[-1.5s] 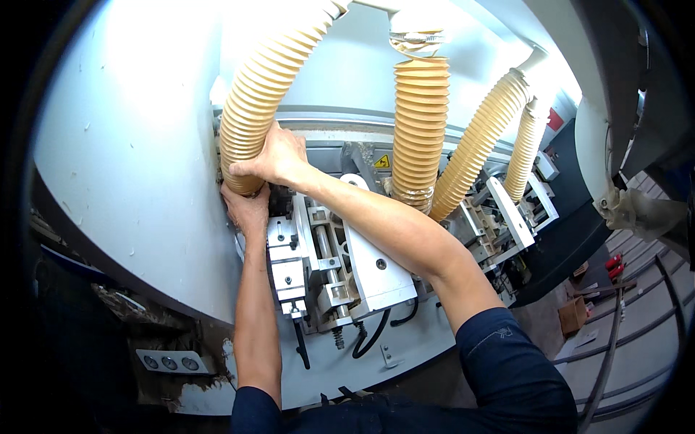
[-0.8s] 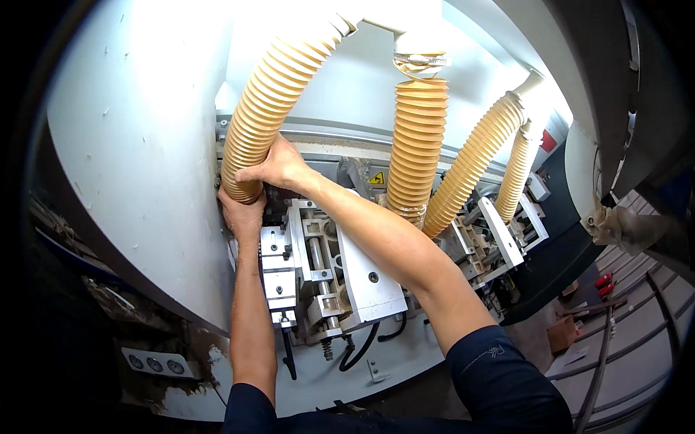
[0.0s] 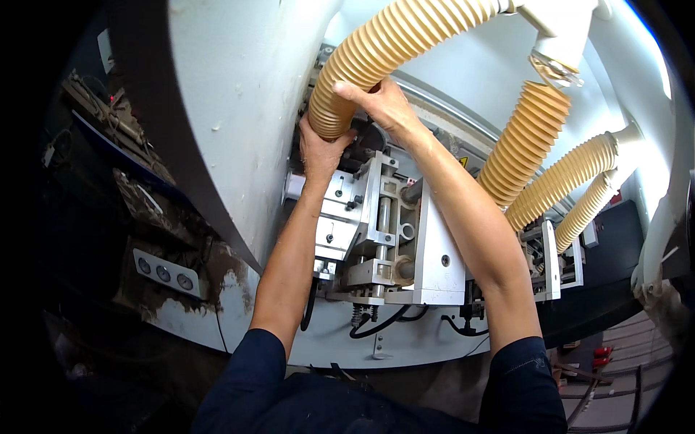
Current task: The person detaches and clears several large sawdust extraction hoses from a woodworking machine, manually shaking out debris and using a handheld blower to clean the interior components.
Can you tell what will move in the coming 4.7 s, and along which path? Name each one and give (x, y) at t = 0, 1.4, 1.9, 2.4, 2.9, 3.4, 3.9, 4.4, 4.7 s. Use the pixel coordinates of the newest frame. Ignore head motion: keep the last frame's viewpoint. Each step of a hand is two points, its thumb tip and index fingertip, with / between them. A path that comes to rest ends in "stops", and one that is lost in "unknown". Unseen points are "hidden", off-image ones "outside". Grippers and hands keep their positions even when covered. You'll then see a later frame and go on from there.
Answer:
short yellow corrugated hose: (375, 49) (413, 193) stops
yellow corrugated hose wrapped in clear tape: (502, 182) (502, 182) (502, 182) (502, 182) (502, 182) (502, 182) (502, 182) (433, 234) (433, 237)
left hand: (356, 132)/(312, 111) (324, 190)/(303, 168) (266, 388)/(261, 385) (303, 319)/(292, 302) (323, 120)/(305, 103) (328, 109)/(316, 90) unknown
right hand: (334, 92)/(353, 71) (443, 321)/(447, 296) (377, 385)/(376, 377) (350, 398)/(348, 386) (394, 409)/(395, 404) (368, 389)/(367, 386) (400, 260)/(407, 256) (401, 234)/(407, 224) (415, 242)/(413, 226)

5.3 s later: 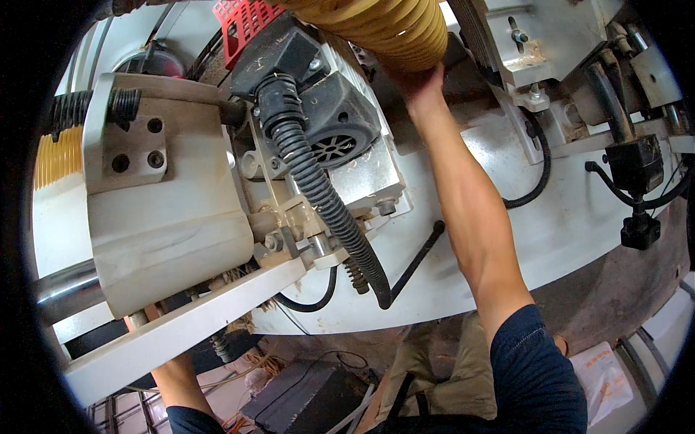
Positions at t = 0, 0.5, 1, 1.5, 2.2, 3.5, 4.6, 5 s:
yellow corrugated hose wrapped in clear tape: (353, 16) (321, 8) outside outside hidden hidden hidden hidden
right hand: (434, 43)/(409, 29) (427, 35)/(399, 22) (428, 42)/(408, 32) (437, 45)/(406, 35) (432, 113)/(418, 106) (512, 170)/(494, 145) (527, 182)/(510, 160) (492, 139)/(451, 141)

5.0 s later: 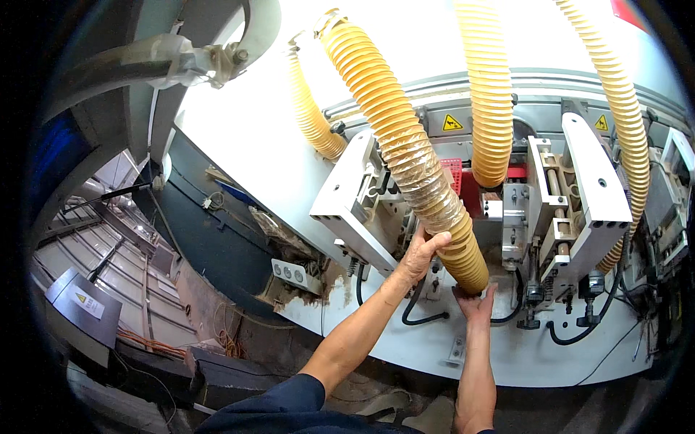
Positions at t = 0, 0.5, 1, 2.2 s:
yellow corrugated hose wrapped in clear tape: (418, 171) (430, 171) (406, 171) (398, 173)
left hand: (449, 237)/(448, 211) (456, 230)/(453, 208) (458, 233)/(450, 221) (450, 337)/(451, 332)
right hand: (493, 282)/(475, 276) (493, 244)/(482, 236) (482, 230)/(472, 226) (482, 222)/(476, 220)

